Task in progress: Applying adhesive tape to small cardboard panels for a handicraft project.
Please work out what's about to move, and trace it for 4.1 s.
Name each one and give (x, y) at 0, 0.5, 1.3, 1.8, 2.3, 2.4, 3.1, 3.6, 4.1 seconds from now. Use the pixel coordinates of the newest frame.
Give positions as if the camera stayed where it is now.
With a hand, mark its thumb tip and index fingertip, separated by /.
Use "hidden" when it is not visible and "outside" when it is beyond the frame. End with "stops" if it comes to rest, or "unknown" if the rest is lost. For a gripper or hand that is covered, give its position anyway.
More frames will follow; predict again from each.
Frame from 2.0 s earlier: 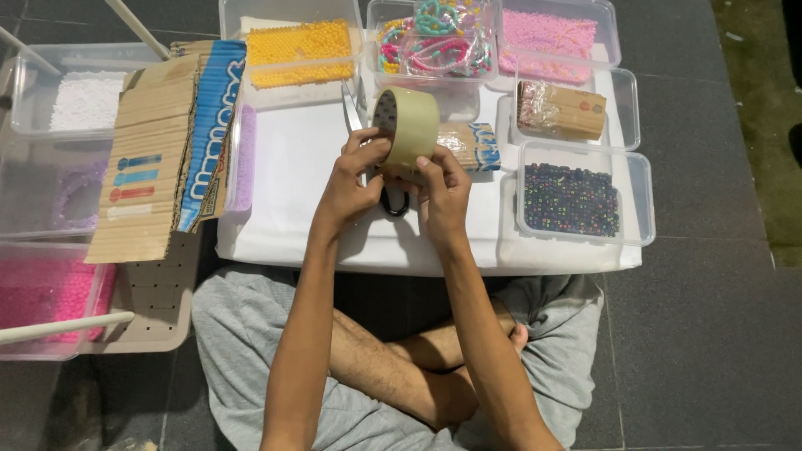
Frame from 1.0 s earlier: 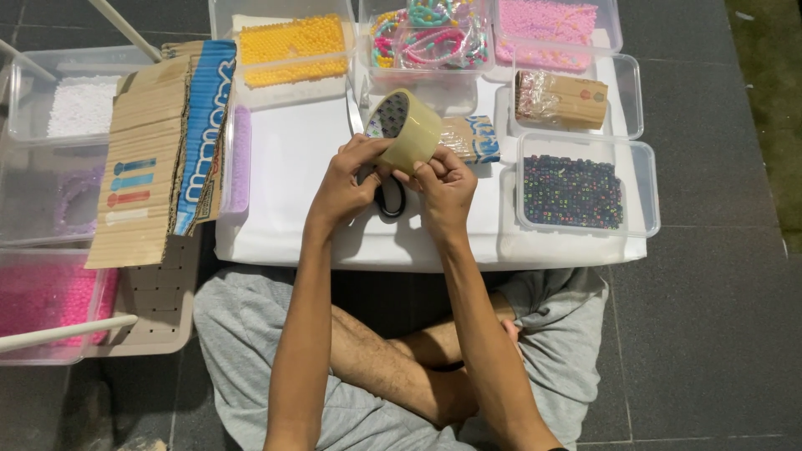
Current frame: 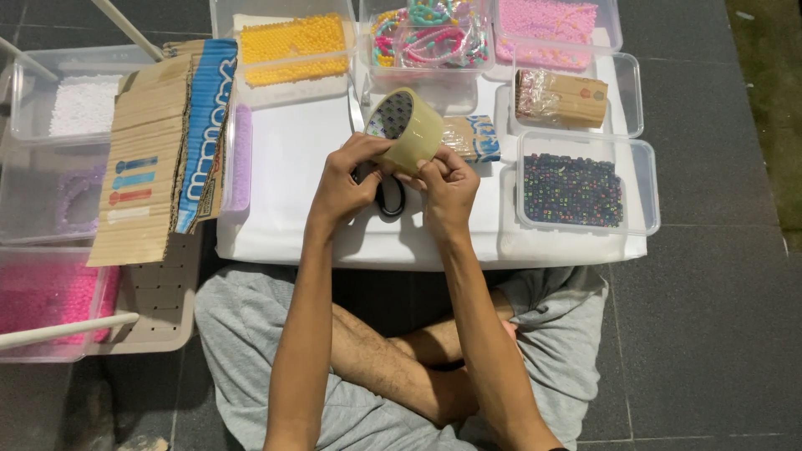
roll of clear adhesive tape: (405, 130) (401, 126) (390, 115) (386, 113) (390, 115) (389, 115) (394, 121) (401, 119) (401, 124)
left hand: (388, 168)/(400, 148) (374, 172)/(395, 143) (380, 153)/(399, 133) (386, 154)/(404, 140) (393, 161)/(413, 148) (391, 164)/(413, 147) (383, 162)/(411, 145) (392, 147)/(395, 133) (384, 160)/(404, 135)
right hand: (423, 164)/(426, 150) (419, 166)/(420, 149) (410, 152)/(419, 135) (417, 149)/(425, 140) (418, 151)/(421, 150) (417, 151)/(418, 154) (419, 158)/(422, 158) (435, 148)/(427, 138) (419, 157)/(417, 152)

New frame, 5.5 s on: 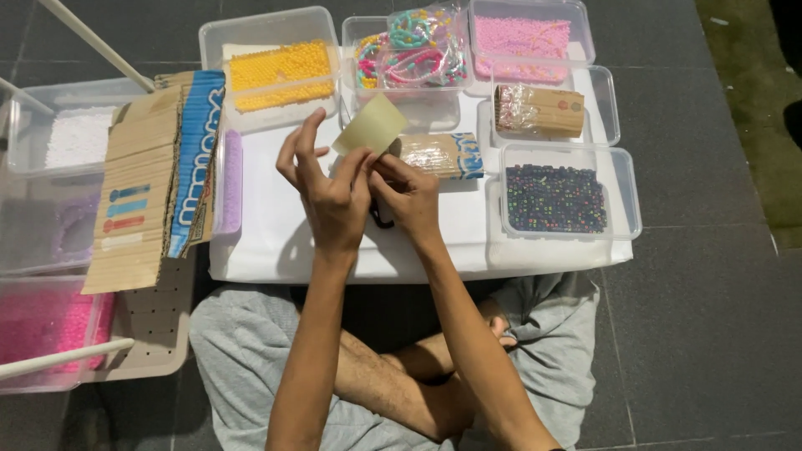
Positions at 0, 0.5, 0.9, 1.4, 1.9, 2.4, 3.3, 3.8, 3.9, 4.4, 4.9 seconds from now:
left hand: (372, 146)/(367, 151) (360, 146)/(354, 161) (331, 146)/(326, 128) (359, 163)/(369, 158) (355, 156)/(364, 158) (357, 158)/(367, 161) (366, 160)/(374, 160) (368, 163)/(376, 162) (371, 166)/(380, 164) (387, 174)/(394, 170) (375, 166)/(379, 164)
right hand: (365, 172)/(367, 150) (362, 181)/(366, 157) (374, 171)/(377, 148) (389, 169)/(389, 163) (389, 170)/(383, 171) (378, 174)/(380, 171) (389, 164)/(397, 154) (386, 164)/(392, 155) (386, 165)/(393, 158) (402, 167)/(403, 170) (404, 166)/(404, 166)

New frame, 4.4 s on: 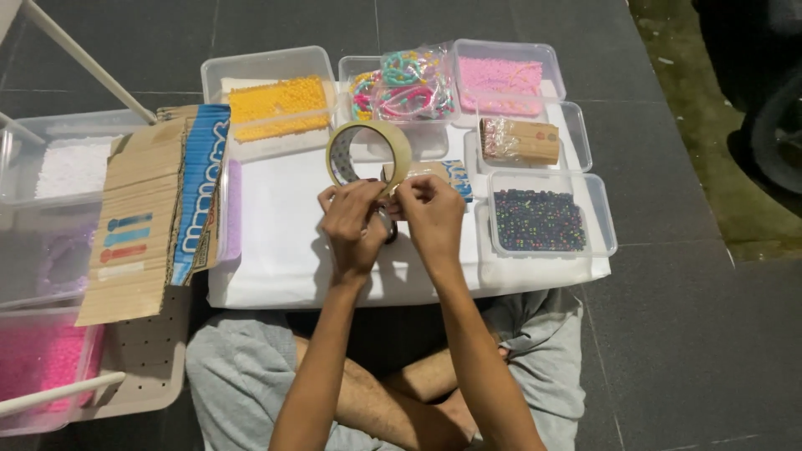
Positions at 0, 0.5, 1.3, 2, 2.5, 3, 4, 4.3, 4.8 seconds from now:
left hand: (383, 192)/(390, 188) (372, 184)/(375, 183) (357, 175)/(352, 175) (356, 182)/(357, 185) (350, 170)/(352, 162) (374, 187)/(365, 169) (375, 188)/(377, 177) (372, 184)/(371, 174) (373, 186)/(370, 169)
right hand: (396, 186)/(397, 188) (397, 185)/(397, 184) (347, 210)/(350, 202) (348, 216)/(354, 209) (357, 196)/(363, 181) (384, 180)/(400, 171) (392, 179)/(393, 181) (392, 179)/(394, 184) (392, 189)/(386, 178)

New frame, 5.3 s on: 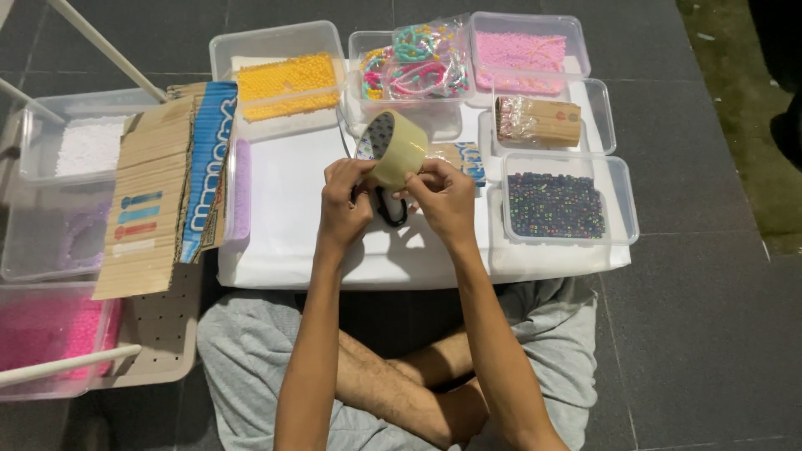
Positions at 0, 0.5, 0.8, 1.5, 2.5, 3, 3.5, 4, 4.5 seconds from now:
left hand: (369, 184)/(383, 169) (365, 192)/(385, 175) (363, 196)/(388, 177) (395, 187)/(387, 177) (392, 180)/(388, 177) (386, 185)/(390, 178) stops
right hand: (405, 177)/(408, 173) (404, 182)/(407, 179) (407, 183)/(406, 178) (409, 185)/(414, 183) (402, 186)/(409, 183) (407, 190)/(413, 194) (412, 192)/(410, 192) (413, 181)/(421, 186) (420, 179)/(417, 183)

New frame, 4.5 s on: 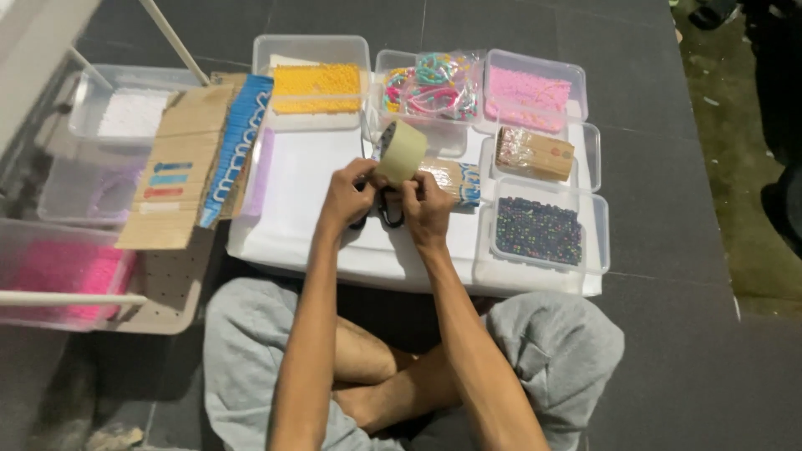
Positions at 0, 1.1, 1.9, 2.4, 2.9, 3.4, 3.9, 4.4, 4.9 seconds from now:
roll of clear adhesive tape: (400, 152) (387, 149) (382, 146) (380, 147) (385, 148) (379, 144) stops
left hand: (375, 181)/(384, 169) (382, 176)/(373, 168) (386, 183)/(375, 180) (387, 184)/(376, 183) (376, 182)/(377, 175) (378, 184)/(378, 176) (376, 179)/(379, 180) (374, 179)/(378, 174) (384, 172)/(375, 167)
right hand: (409, 179)/(406, 182) (401, 174)/(401, 161) (402, 170)/(407, 163) (401, 169)/(405, 167) (388, 174)/(402, 179) (403, 166)/(406, 163) (400, 169)/(406, 181) (399, 166)/(407, 174) (402, 161)/(405, 170)

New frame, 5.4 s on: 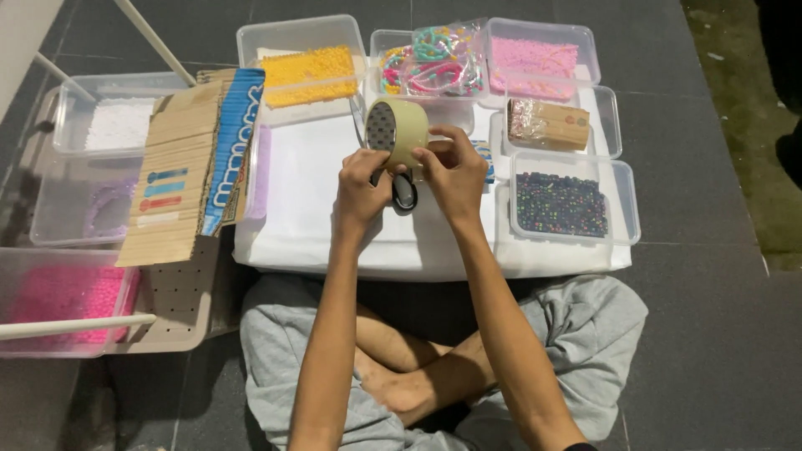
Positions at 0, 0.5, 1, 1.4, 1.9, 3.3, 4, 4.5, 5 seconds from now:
roll of clear adhesive tape: (397, 134) (396, 132) (391, 131) (391, 132) (381, 121) (385, 127) (394, 125) (396, 126) (394, 135)
left hand: (402, 167)/(392, 161) (397, 165)/(395, 162) (403, 168)/(394, 166) (392, 164)/(392, 163) (390, 148)/(376, 148) (398, 135)/(384, 109) (406, 119)/(405, 124) (416, 132)/(416, 135) (351, 12)/outside
right hand: (410, 149)/(429, 132) (421, 150)/(420, 143) (421, 146)/(424, 158) (415, 152)/(426, 159) (412, 161)/(415, 166) (394, 151)/(392, 148) (394, 162)/(399, 153) (407, 149)/(407, 144) (394, 149)/(402, 153)

